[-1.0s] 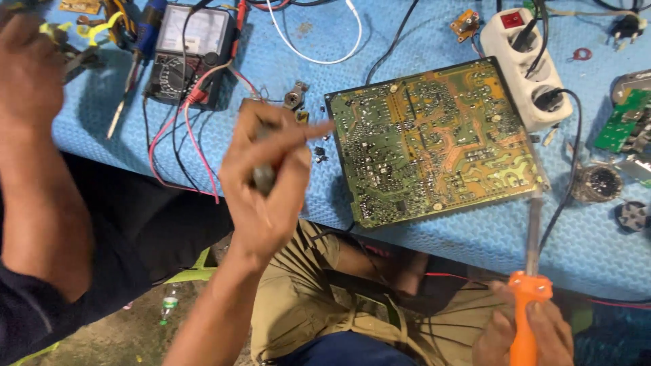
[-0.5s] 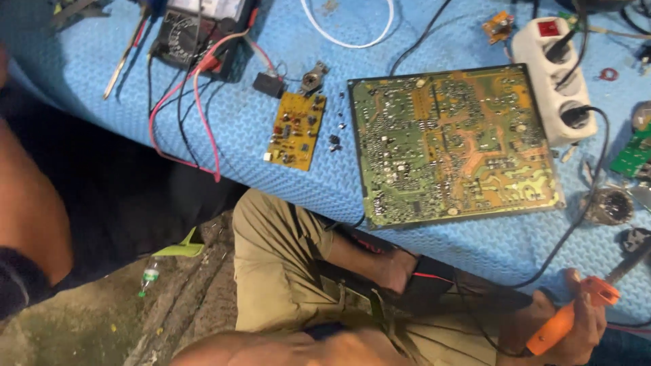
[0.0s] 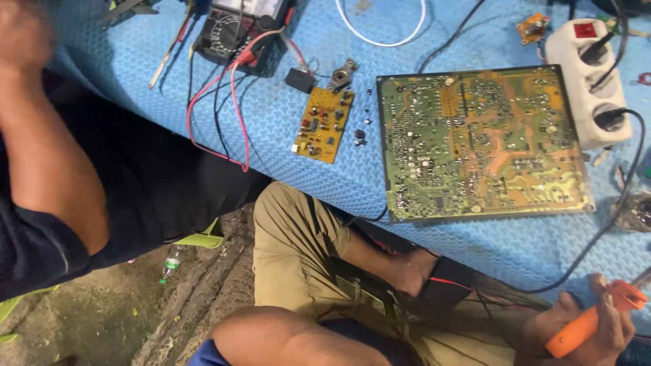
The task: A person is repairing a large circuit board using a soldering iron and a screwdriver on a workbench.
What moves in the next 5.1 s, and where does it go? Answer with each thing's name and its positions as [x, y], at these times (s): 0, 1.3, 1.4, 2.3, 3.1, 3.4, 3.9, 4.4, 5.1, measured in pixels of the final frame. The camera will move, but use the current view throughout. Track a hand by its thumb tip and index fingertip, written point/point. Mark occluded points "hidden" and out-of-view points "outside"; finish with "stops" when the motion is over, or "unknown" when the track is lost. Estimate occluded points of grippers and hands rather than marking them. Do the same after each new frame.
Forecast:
left hand: [438, 349]/[433, 333] [393, 228]/[384, 200] [394, 227]/[385, 202] [389, 228]/[379, 204] [392, 227]/[385, 204] stops
right hand: [581, 290]/[603, 301] [554, 290]/[597, 304] [553, 289]/[597, 302] [560, 287]/[594, 302] [555, 288]/[590, 298] [555, 288]/[592, 297] [555, 288]/[591, 298] [560, 290]/[590, 297] [555, 288]/[585, 295]

